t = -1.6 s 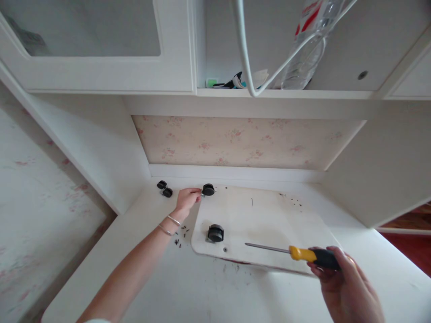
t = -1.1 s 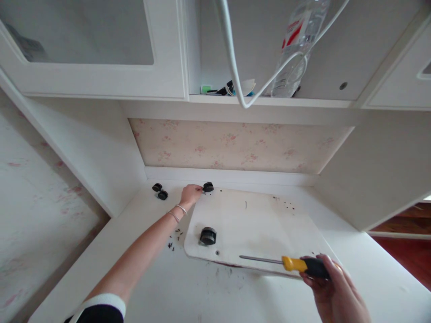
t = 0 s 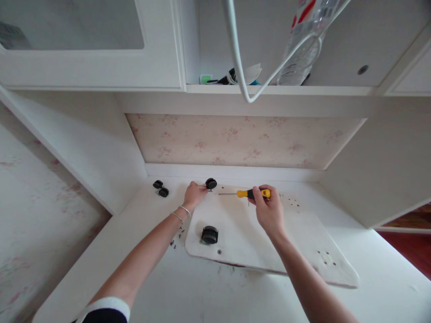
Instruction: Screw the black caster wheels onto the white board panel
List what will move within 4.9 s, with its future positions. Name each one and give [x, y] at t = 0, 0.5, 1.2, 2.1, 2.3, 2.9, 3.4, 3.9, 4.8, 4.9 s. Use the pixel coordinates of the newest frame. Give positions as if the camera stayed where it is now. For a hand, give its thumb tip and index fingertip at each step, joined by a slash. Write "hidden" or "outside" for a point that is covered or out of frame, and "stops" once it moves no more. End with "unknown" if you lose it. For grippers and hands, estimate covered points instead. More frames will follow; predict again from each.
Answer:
yellow and black screwdriver: [244, 194] [232, 184] [231, 184] [228, 186] [228, 186] [229, 187] [249, 201] [277, 234] [248, 252] [233, 255]
left hand: [207, 189]/[207, 188] [208, 190]/[208, 188] [207, 190]/[209, 189] [208, 190]/[210, 189] [208, 190]/[210, 190] [207, 190]/[209, 190] [163, 225]/[166, 226] [157, 241]/[164, 241] [159, 230]/[164, 232] [160, 228]/[164, 229]
right hand: [256, 187]/[258, 188] [240, 179]/[243, 178] [238, 180]/[241, 180] [235, 181]/[239, 182] [235, 182]/[239, 182] [237, 182]/[241, 182] [266, 197]/[267, 200] [305, 236]/[311, 241] [270, 267]/[279, 269] [252, 278]/[260, 278]

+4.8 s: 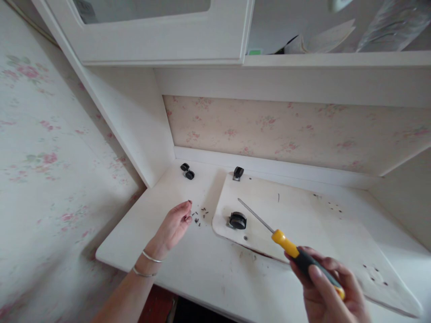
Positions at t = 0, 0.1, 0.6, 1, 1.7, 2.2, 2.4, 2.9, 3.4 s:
yellow and black screwdriver: [286, 244] [268, 243] [253, 252] [254, 254] [256, 255] [257, 257] [259, 258] [260, 257] [301, 208]
small dark screw: [189, 201] [195, 200] [211, 201] [215, 204] [217, 204] [218, 206] [219, 206] [222, 204] [249, 188]
left hand: [191, 206]/[195, 209] [194, 204]/[197, 206] [211, 204]/[209, 206] [215, 207]/[213, 209] [217, 207]/[215, 209] [218, 208]/[216, 211] [218, 208]/[216, 212] [224, 209]/[223, 211] [222, 189]/[223, 190]
right hand: [314, 264]/[323, 268] [291, 269]/[299, 272] [271, 278]/[272, 265] [271, 278]/[271, 266] [274, 280]/[273, 269] [275, 282]/[275, 271] [276, 282]/[276, 273] [275, 286]/[277, 277] [328, 210]/[330, 211]

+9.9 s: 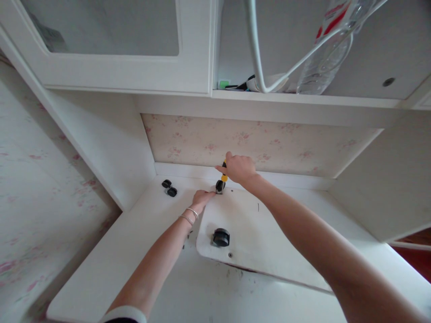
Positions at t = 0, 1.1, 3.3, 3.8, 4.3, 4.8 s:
yellow and black screwdriver: [224, 177] [261, 189] [229, 278] [231, 277] [233, 278] [235, 279]
left hand: [218, 188]/[215, 185] [164, 240]/[169, 239] [195, 231]/[195, 233] [195, 229]/[196, 231] [197, 230]/[196, 233] [204, 227]/[202, 234]
right hand: [217, 166]/[229, 161] [272, 179]/[278, 181] [230, 293]/[224, 282] [233, 296]/[232, 276] [235, 297]/[237, 275] [236, 298]/[237, 273]

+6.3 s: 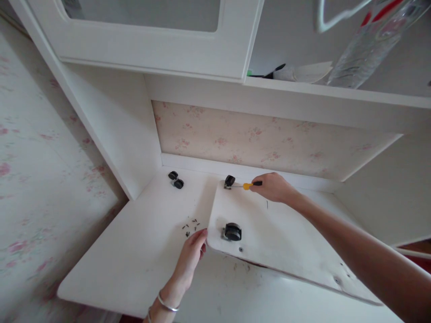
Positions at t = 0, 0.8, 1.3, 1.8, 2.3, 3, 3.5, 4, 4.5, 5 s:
yellow and black screwdriver: [248, 187] [242, 181] [239, 181] [240, 179] [248, 202] [255, 213] [259, 214] [250, 229] [261, 217] [254, 185]
small dark screw: hidden hidden hidden hidden [208, 198] [210, 208] [212, 207] [209, 200] [217, 192] hidden
right hand: [253, 185]/[253, 187] [247, 178]/[247, 179] [244, 178]/[244, 176] [245, 176]/[245, 177] [254, 204]/[251, 203] [264, 217]/[257, 214] [267, 218]/[260, 216] [271, 249]/[255, 237] [271, 229]/[265, 217] [259, 186]/[257, 186]

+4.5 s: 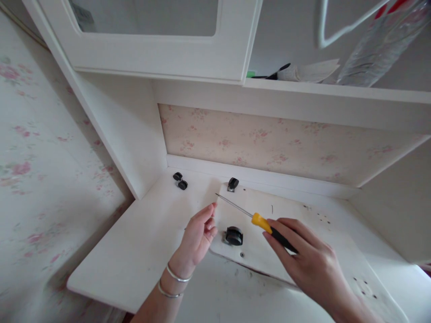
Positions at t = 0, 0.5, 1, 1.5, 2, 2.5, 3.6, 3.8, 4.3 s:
yellow and black screwdriver: [261, 223] [256, 188] [246, 182] [245, 182] [243, 179] [234, 174] [232, 171] stops
left hand: [214, 206]/[215, 207] [199, 223]/[200, 224] [196, 229]/[197, 230] [195, 233]/[196, 232] [195, 233]/[196, 233] [202, 231]/[209, 233] [207, 234]/[211, 233] stops
right hand: [272, 236]/[266, 223] [261, 189]/[260, 189] [251, 180]/[252, 183] [250, 180]/[252, 183] [247, 177]/[248, 180] [237, 168]/[233, 166] [224, 160]/[230, 159] [224, 160]/[223, 155] [227, 164]/[226, 157]

